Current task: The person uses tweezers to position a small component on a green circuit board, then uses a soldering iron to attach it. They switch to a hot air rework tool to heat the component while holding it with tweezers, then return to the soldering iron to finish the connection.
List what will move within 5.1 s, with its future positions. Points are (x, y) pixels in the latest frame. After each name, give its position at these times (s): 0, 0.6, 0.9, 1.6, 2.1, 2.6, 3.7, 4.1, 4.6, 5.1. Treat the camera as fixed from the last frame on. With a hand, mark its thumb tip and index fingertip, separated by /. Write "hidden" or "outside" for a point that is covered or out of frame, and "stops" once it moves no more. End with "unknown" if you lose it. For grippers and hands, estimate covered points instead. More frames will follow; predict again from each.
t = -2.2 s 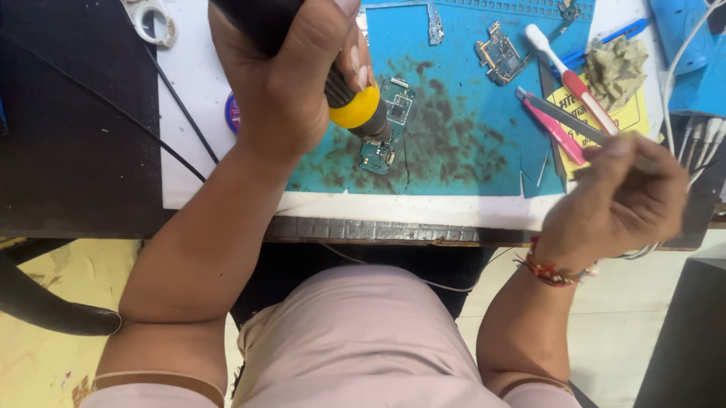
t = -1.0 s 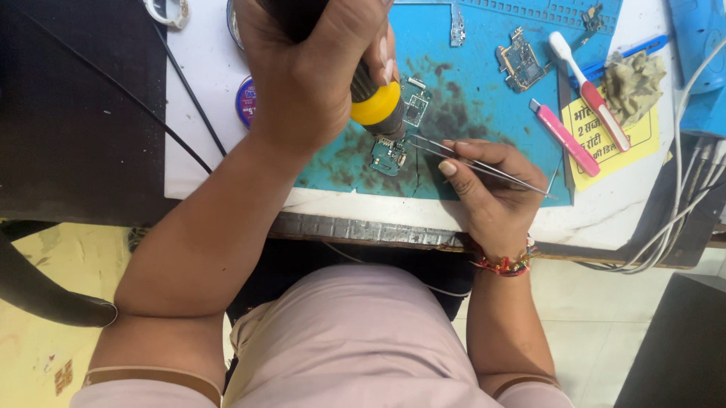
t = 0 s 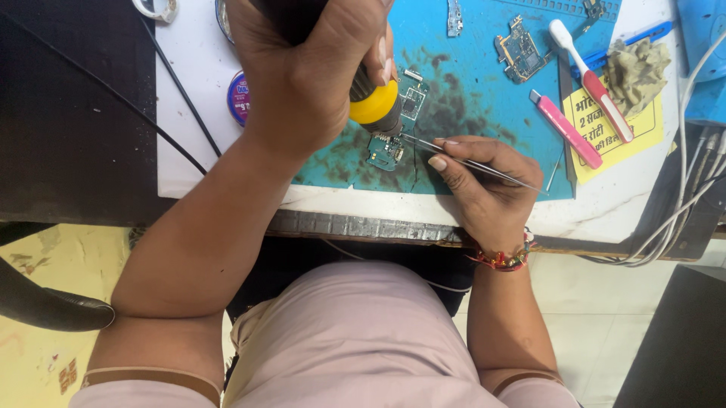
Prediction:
left hand: outside/(378, 31) outside/(372, 44) outside/(372, 46) outside/(373, 44) outside/(374, 33) outside/(373, 42) outside/(369, 45) outside/(370, 46) outside/(380, 33) outside/(378, 40)
right hand: (438, 161)/(449, 148) (437, 159)/(448, 147) (438, 159)/(452, 144) (454, 151)/(470, 134) (445, 159)/(457, 153) stops

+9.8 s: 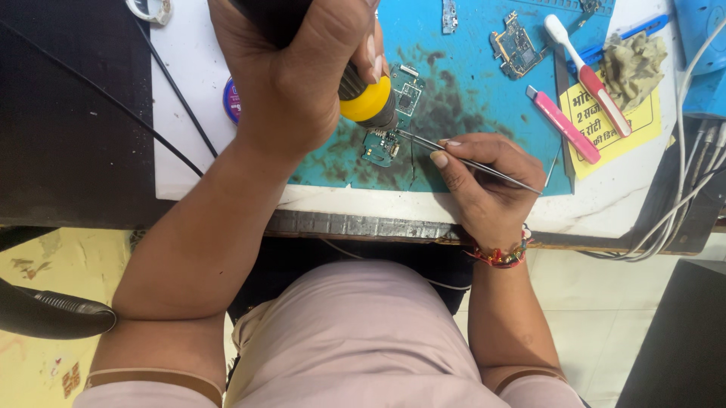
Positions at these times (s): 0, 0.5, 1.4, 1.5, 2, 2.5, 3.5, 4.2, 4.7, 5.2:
black and yellow hot air gun: (347, 74) (347, 75) (347, 75) (347, 75) (347, 76) (321, 65) outside outside outside hidden
metal tweezers: (469, 162) (469, 162) (469, 162) (470, 162) (471, 163) (482, 158) (484, 168) (480, 165) (485, 165) (488, 157)
left hand: outside/(362, 40) outside/(365, 38) outside/(364, 40) outside/(362, 40) outside/(361, 44) outside/(326, 40) outside outside/(24, 162) (377, 197)/(348, 157) (374, 177)/(384, 117)

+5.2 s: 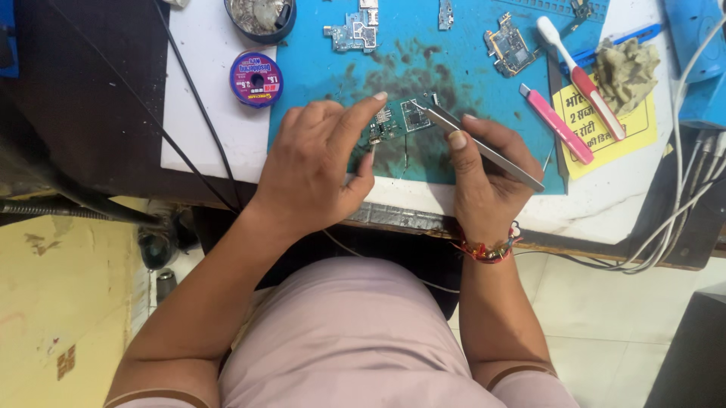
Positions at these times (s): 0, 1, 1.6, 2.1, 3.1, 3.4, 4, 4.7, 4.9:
metal tweezers: (480, 145) (474, 152) (468, 151) (469, 151) (472, 146) (475, 145) (477, 148) (473, 149) (463, 148)
left hand: (369, 160)/(379, 96) (373, 135)/(366, 85) (372, 136)/(365, 87) (371, 136)/(364, 87) (371, 134)/(363, 88) (372, 144)/(364, 91) (353, 140)/(354, 111) (360, 147)/(357, 128) (364, 151)/(361, 130)
right hand: (457, 137)/(468, 123) (454, 139)/(464, 138) (445, 139)/(457, 136) (445, 140)/(457, 135) (453, 139)/(466, 128) (456, 137)/(469, 125) (455, 138)/(466, 129) (449, 135)/(458, 126) (436, 136)/(444, 130)

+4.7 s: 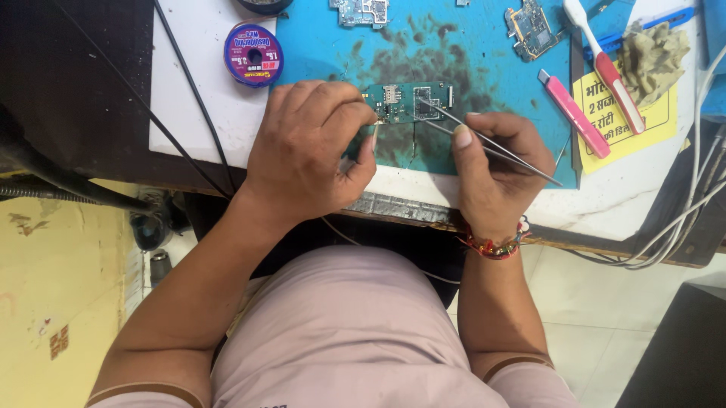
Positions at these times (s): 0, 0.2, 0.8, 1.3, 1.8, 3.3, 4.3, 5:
right hand: (463, 129)/(473, 120) (449, 130)/(458, 122) (447, 127)/(458, 120) (449, 130)/(457, 123) (450, 129)/(459, 124) (462, 129)/(470, 127) (460, 129)/(468, 126) (456, 130)/(464, 127)

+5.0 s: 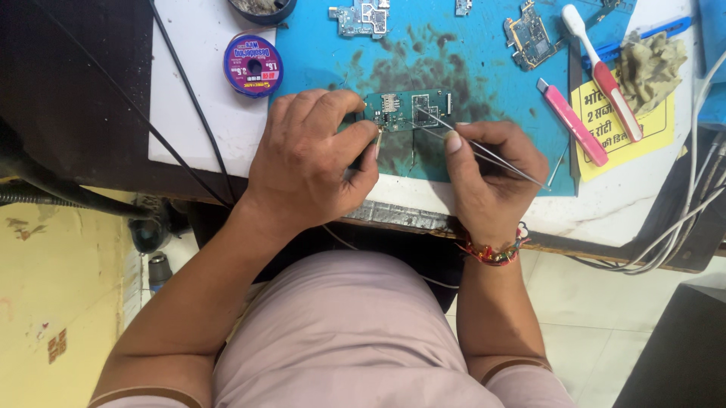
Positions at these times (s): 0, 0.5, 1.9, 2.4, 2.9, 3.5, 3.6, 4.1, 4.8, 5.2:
metal tweezers: (479, 152) (472, 151) (507, 81) stops
black soldering iron: hidden hidden hidden hidden hidden (555, 160) (518, 203) (442, 208) stops
left hand: (371, 149)/(369, 130) (370, 150)/(368, 131) (374, 159)/(371, 141) (184, 29)/outside (179, 28)/outside (436, 394)/(477, 361) (416, 359)/(428, 337) (374, 152)/(370, 133) stops

